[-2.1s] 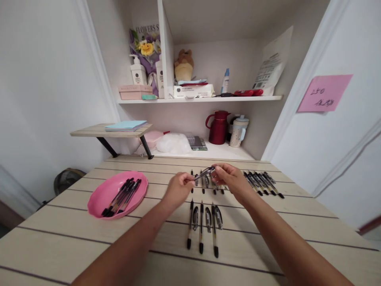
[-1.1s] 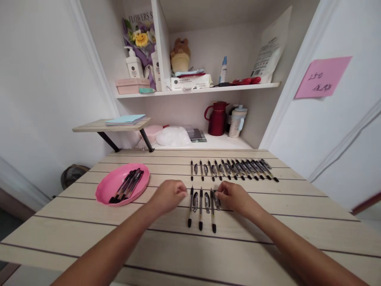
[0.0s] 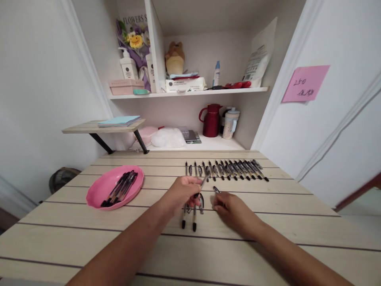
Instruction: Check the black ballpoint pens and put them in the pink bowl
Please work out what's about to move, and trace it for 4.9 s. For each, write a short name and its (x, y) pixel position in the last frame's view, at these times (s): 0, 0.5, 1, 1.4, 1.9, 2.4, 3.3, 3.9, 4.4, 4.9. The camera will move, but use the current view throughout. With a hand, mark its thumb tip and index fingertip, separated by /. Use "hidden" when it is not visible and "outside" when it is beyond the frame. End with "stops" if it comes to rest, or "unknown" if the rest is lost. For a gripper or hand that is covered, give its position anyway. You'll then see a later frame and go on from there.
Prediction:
black ballpoint pen: (201, 187) (198, 174) (198, 174) (200, 176) (200, 177) (200, 177) (200, 177) (203, 179) (205, 177) (201, 168)
left hand: (202, 191)/(203, 184) (190, 176)/(190, 174) (191, 177)/(192, 175) (191, 179)/(193, 177) (192, 180)/(193, 177) (192, 180)/(193, 177) (192, 179)/(193, 178) (199, 184)/(201, 185) (200, 184)/(201, 185) (199, 176)/(200, 176)
right hand: (219, 205)/(218, 208) (217, 163)/(217, 162) (229, 164)/(230, 162) (223, 166)/(222, 163) (221, 167)/(220, 163) (221, 168)/(219, 162) (218, 171)/(216, 161) (217, 167)/(218, 169) (218, 166)/(213, 163) (219, 157)/(214, 157)

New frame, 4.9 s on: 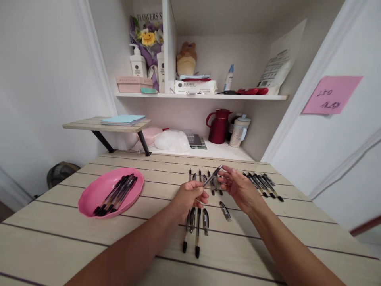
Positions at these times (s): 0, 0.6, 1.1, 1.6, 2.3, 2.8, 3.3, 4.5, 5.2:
black ballpoint pen: (208, 180) (206, 180) (207, 181) (206, 181) (205, 183) (197, 178) (207, 190) (198, 178) (121, 185)
clear pen cap with black clip: (225, 211) (225, 211) (225, 211) (225, 211) (225, 211) (226, 212) (236, 166) (204, 168) hidden
left hand: (206, 190)/(206, 189) (205, 191)/(204, 186) (205, 194)/(205, 189) (206, 195)/(202, 189) (207, 196)/(202, 190) (200, 189)/(196, 187) (208, 199)/(206, 197) (199, 188)/(198, 188) (114, 194)/(113, 197)
right hand: (231, 171)/(224, 169) (214, 165)/(214, 167) (218, 165)/(213, 162) (216, 166)/(212, 165) (214, 169)/(212, 168) (218, 202)/(223, 202) (239, 167)/(240, 161) (204, 169)/(204, 164) (203, 173)/(202, 174)

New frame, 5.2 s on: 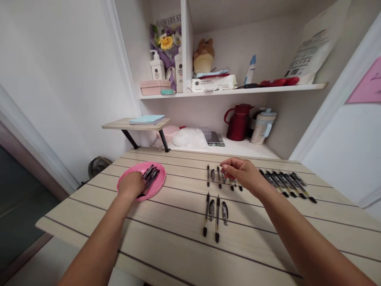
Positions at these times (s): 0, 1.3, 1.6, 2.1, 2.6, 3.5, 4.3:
black ballpoint pen: (217, 218) (219, 200) (213, 189) (214, 179) (212, 175) stops
left hand: (142, 182)/(142, 185) (217, 224)/(222, 218) (215, 199)/(212, 186) (209, 184)/(210, 181) (206, 184)/(206, 179) stops
right hand: (222, 167)/(221, 168) (230, 206)/(231, 202) (230, 221)/(230, 221) (237, 166)/(237, 165) (232, 162)/(232, 157) (226, 163)/(227, 157) (223, 164)/(221, 163)

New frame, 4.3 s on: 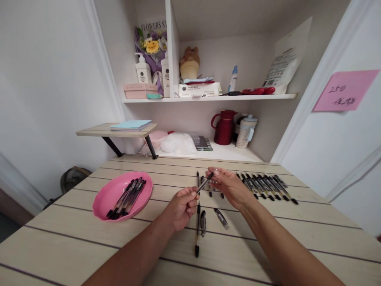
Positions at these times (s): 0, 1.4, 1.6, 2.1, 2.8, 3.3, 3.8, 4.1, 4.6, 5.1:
black ballpoint pen: (202, 186) (201, 186) (201, 186) (191, 188) (204, 190) (202, 191) (202, 190) (202, 190) (186, 177) (194, 192)
clear pen cap with black clip: (221, 218) (221, 218) (221, 218) (221, 218) (221, 167) (209, 178) (209, 180) (208, 180) (192, 170) (202, 182)
left hand: (198, 196)/(197, 191) (198, 195)/(196, 190) (197, 195)/(195, 190) (194, 191)/(194, 191) (200, 200)/(201, 198) (200, 198)/(201, 198) (201, 198)/(199, 198) (200, 198)/(199, 198) (185, 189)/(183, 188) (195, 200)/(192, 198)
right hand: (214, 173)/(212, 172) (213, 175)/(215, 177) (213, 175)/(215, 178) (213, 206)/(216, 203) (222, 166)/(222, 161) (208, 177)/(209, 174) (208, 179)/(206, 179) (207, 179)/(206, 180) (209, 175)/(205, 175) (207, 179)/(204, 176)

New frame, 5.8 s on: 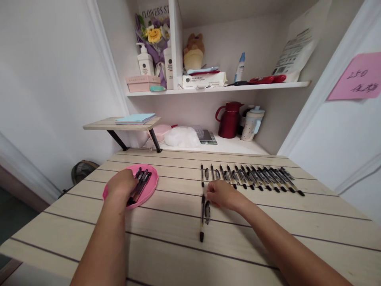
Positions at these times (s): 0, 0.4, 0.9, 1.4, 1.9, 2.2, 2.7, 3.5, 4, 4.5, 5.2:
black ballpoint pen: (202, 218) (202, 218) (200, 219) (200, 217) (197, 210) (201, 208) (208, 199) (209, 195) stops
clear pen cap with black clip: (207, 211) (212, 209) (218, 205) (223, 202) (225, 199) (217, 196) (217, 199) (218, 205) stops
left hand: (135, 180)/(133, 183) (197, 200)/(201, 200) (203, 212)/(204, 203) (201, 208)/(200, 199) (198, 203)/(199, 193) (207, 197)/(204, 197) (214, 193)/(213, 189) (213, 199)/(213, 198) (215, 200)/(214, 200) (213, 200)/(214, 198) (210, 199)/(216, 198)
right hand: (209, 197)/(210, 201) (207, 223)/(204, 205) (220, 216)/(214, 215) (237, 211)/(228, 206) (240, 207)/(233, 205) (228, 203)/(225, 200) (213, 203)/(210, 198) (222, 183)/(224, 181) (223, 182)/(223, 178) (219, 184)/(219, 178) (218, 186)/(217, 181)

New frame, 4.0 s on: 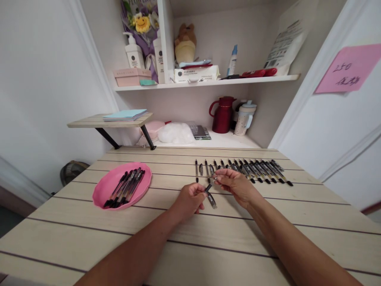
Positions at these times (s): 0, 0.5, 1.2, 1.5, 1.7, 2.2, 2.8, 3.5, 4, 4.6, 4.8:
black ballpoint pen: (204, 191) (204, 191) (203, 190) (204, 188) (204, 189) (203, 189) (203, 186) (200, 182) (201, 184) stops
clear pen cap with black clip: (211, 200) (211, 200) (211, 200) (211, 200) (211, 200) (211, 200) (211, 200) (211, 200) (219, 171) (213, 177) (211, 179)
left hand: (209, 195)/(207, 195) (207, 196)/(208, 194) (204, 194)/(210, 193) (204, 193)/(208, 192) (205, 194)/(207, 192) (208, 193)/(206, 190) (207, 190)/(204, 187) (203, 188)/(200, 185) (204, 190)/(202, 187) (204, 193)/(205, 187) (204, 193)/(204, 184)
right hand: (216, 177)/(216, 174) (213, 180)/(213, 174) (212, 181)/(211, 176) (211, 180)/(211, 181) (211, 177)/(214, 184) (211, 178)/(211, 182) (210, 177)/(212, 180) (206, 183)/(209, 186) (219, 170)/(223, 172) (211, 177)/(213, 175) (210, 179)/(210, 177)

